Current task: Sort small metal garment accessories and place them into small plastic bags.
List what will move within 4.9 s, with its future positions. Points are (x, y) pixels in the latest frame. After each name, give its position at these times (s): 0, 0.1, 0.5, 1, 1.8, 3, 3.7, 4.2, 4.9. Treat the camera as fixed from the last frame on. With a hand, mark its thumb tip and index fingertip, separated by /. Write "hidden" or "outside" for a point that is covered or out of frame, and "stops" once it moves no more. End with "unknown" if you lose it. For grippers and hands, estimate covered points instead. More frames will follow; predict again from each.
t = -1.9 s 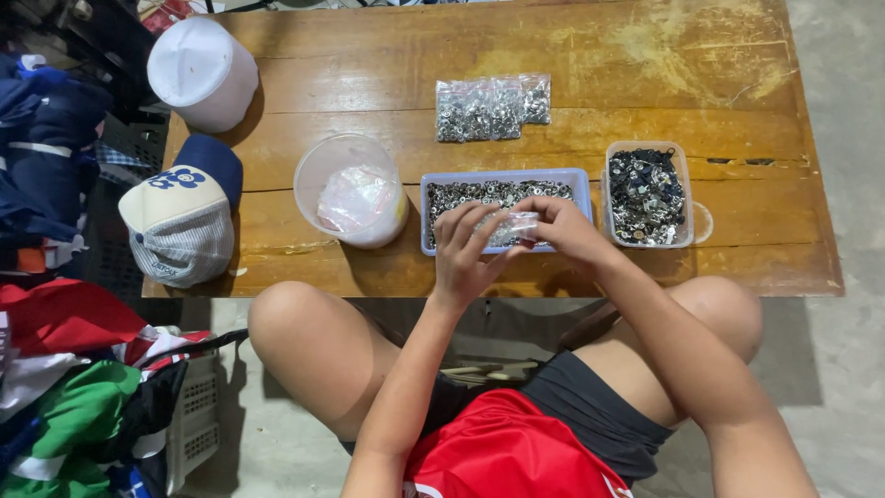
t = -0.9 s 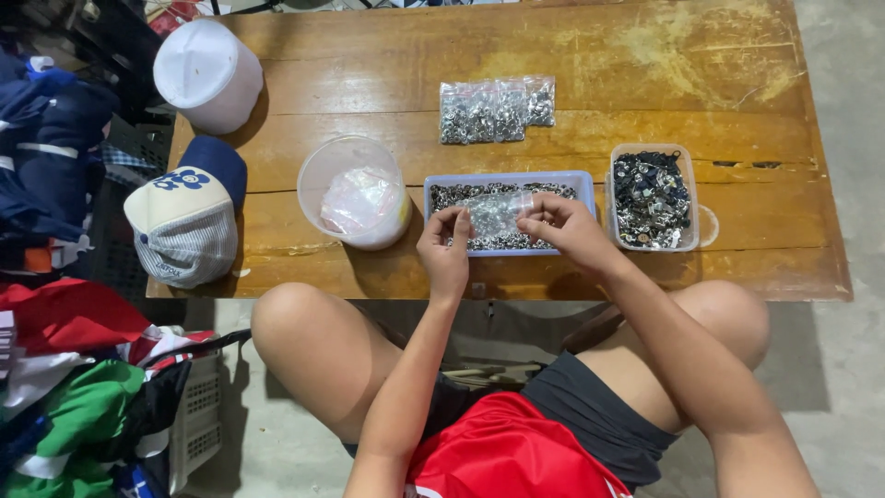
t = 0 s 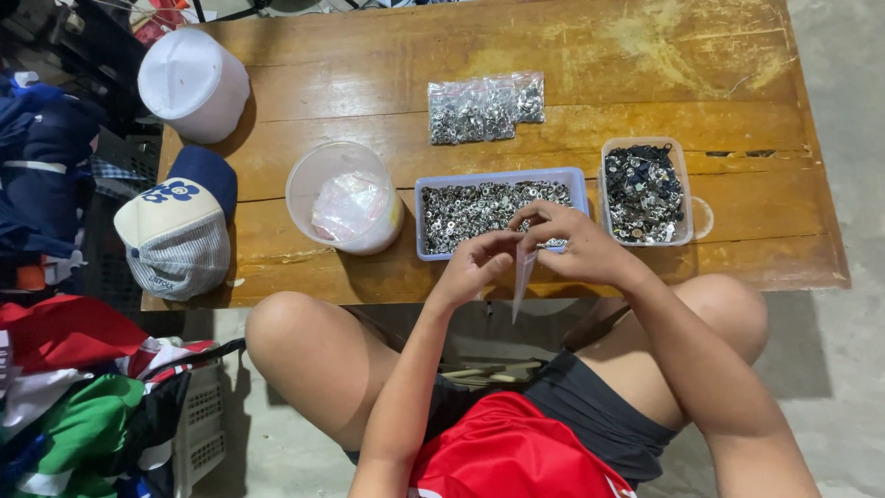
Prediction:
small clear zip bag: (523, 277) (519, 277) (513, 268) (461, 248) (468, 249) (444, 188) (419, 166) (413, 162) (420, 170)
left hand: (515, 254)/(527, 234) (523, 265)/(528, 235) (518, 257)/(522, 239) (429, 221)/(462, 211) (437, 222)/(467, 211) (454, 170)/(446, 156) (418, 144)/(413, 136) (413, 134)/(407, 145) (425, 148)/(418, 143)
right hand: (542, 251)/(523, 258) (539, 250)/(522, 257) (535, 241)/(515, 243) (520, 233)/(529, 240) (500, 196)/(501, 198) (508, 201)/(504, 194) (495, 257)/(495, 257) (451, 153)/(463, 109) (532, 187)/(527, 174)

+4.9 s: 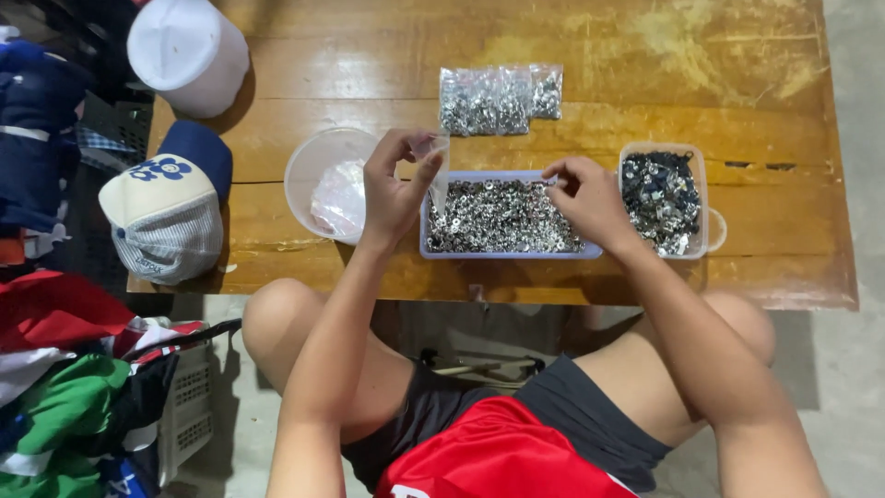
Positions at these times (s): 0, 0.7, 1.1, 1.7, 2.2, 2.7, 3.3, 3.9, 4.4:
small clear zip bag: (436, 173) (453, 200) stops
left hand: (444, 150)/(435, 142) (466, 175)/(455, 171) (467, 173)/(456, 172) (464, 176)/(457, 170) (466, 175)/(457, 166) (475, 177)/(463, 168) stops
right hand: (549, 191)/(545, 177) (518, 227)/(510, 212) (523, 211)/(511, 205) (522, 216)/(508, 212) (521, 215)/(508, 211) (545, 213)/(537, 214) (508, 218)/(507, 212) (545, 234)/(550, 240) (543, 199)/(547, 188)

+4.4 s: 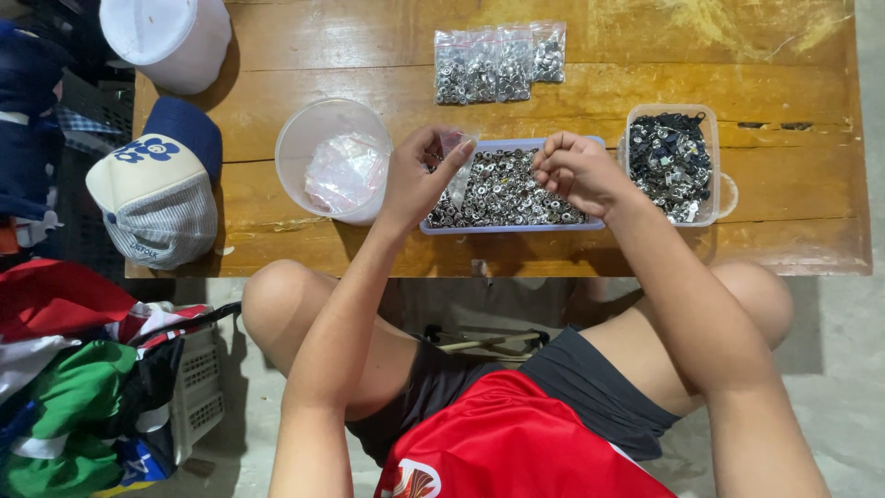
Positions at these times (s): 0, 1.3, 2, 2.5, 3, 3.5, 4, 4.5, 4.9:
small yellow piece: (530, 184) hidden (529, 161) (611, 128) hidden hidden hidden hidden hidden
right hand: (547, 167)/(551, 155) (510, 186)/(506, 185) (538, 156)/(527, 157) (618, 124)/(612, 116) (560, 147)/(552, 157) (514, 200)/(508, 185) (551, 173)/(536, 158) (552, 163)/(542, 156) (558, 183)/(542, 184)

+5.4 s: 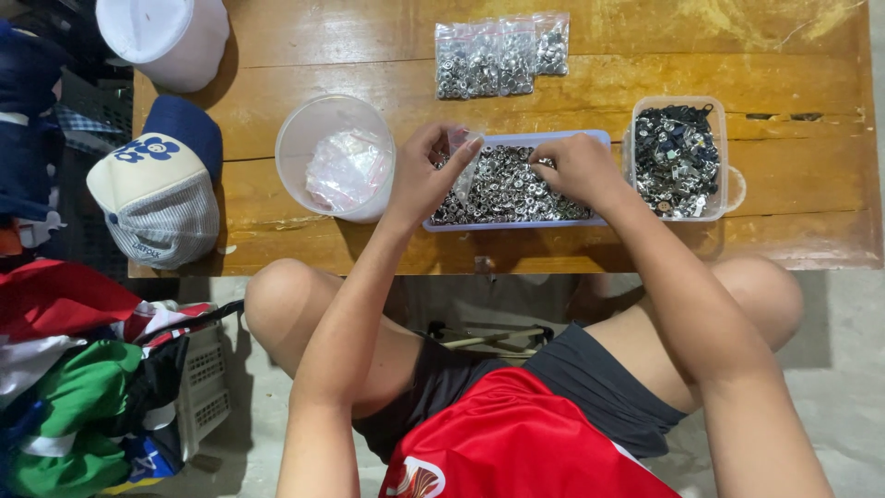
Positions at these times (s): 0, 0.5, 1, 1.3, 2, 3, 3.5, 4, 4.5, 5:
right hand: (536, 166)/(531, 161) (561, 163)/(551, 160) (547, 169)/(543, 166) (581, 127)/(573, 130) (544, 163)/(539, 165) (535, 165)/(540, 165) (538, 174)/(534, 183) (540, 181)/(535, 181) stops

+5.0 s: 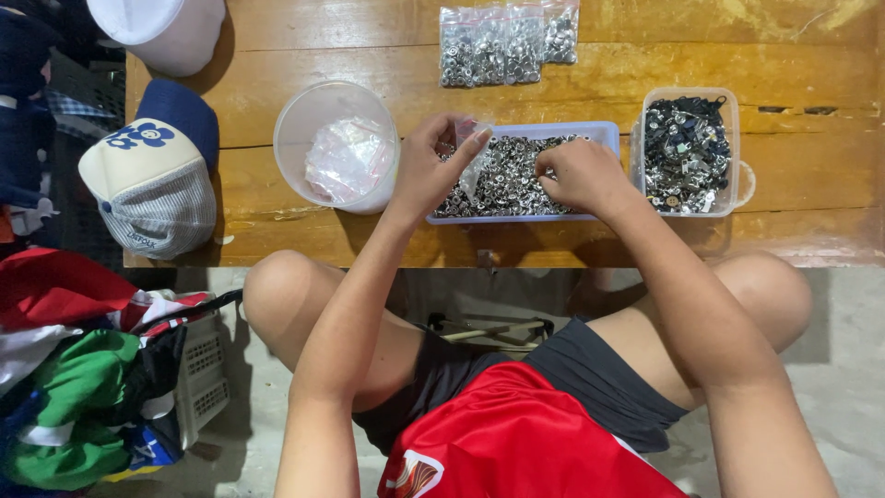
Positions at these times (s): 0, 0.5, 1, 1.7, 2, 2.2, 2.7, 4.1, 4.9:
small clear zip bag: (473, 158) (474, 159) (472, 160) (475, 161) (473, 160) (472, 159) (470, 163) (456, 141) (496, 165)
small yellow piece: hidden hidden hidden (565, 171) (572, 167) (587, 156) hidden (653, 111) (653, 111)
left hand: (489, 137)/(476, 123) (490, 136)/(476, 124) (489, 136)/(477, 132) (493, 137)/(478, 131) (494, 136)/(479, 128) (491, 136)/(475, 128) (494, 141)/(479, 131) (431, 114)/(456, 103) (519, 181)/(504, 145)
right hand: (543, 179)/(541, 177) (537, 168)/(542, 171) (607, 121)/(600, 134) (566, 134)/(556, 147) (580, 137)/(575, 147) (590, 124)/(581, 147) (587, 113)/(598, 142) (546, 178)/(536, 162) (535, 161)/(527, 147)

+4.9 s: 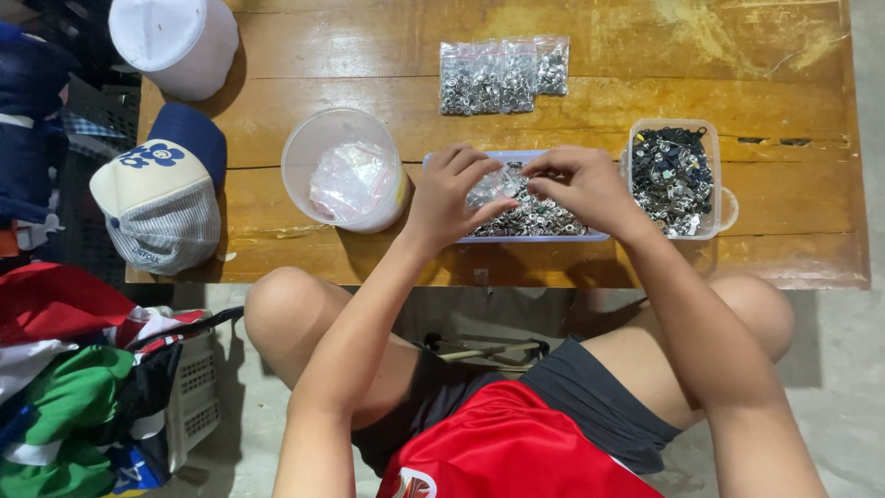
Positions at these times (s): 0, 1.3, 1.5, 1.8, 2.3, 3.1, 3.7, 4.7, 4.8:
small clear zip bag: (494, 187) (509, 192) (515, 191) (520, 192) (526, 187) (519, 163) (500, 138) (464, 121) (469, 122)
left hand: (516, 202)/(502, 168) (531, 208)/(517, 176) (533, 198)/(522, 170) (539, 199)/(527, 172) (548, 197)/(529, 168) (555, 159)/(515, 160) (546, 148)/(529, 130) (436, 100)/(479, 79) (444, 95)/(489, 81)
right hand: (531, 183)/(523, 170) (535, 174)/(524, 161) (534, 173)/(523, 161) (534, 170)/(530, 156) (542, 161)/(547, 147) (515, 204)/(521, 198) (531, 202)/(521, 192) (482, 214)/(481, 168) (486, 212)/(482, 172)

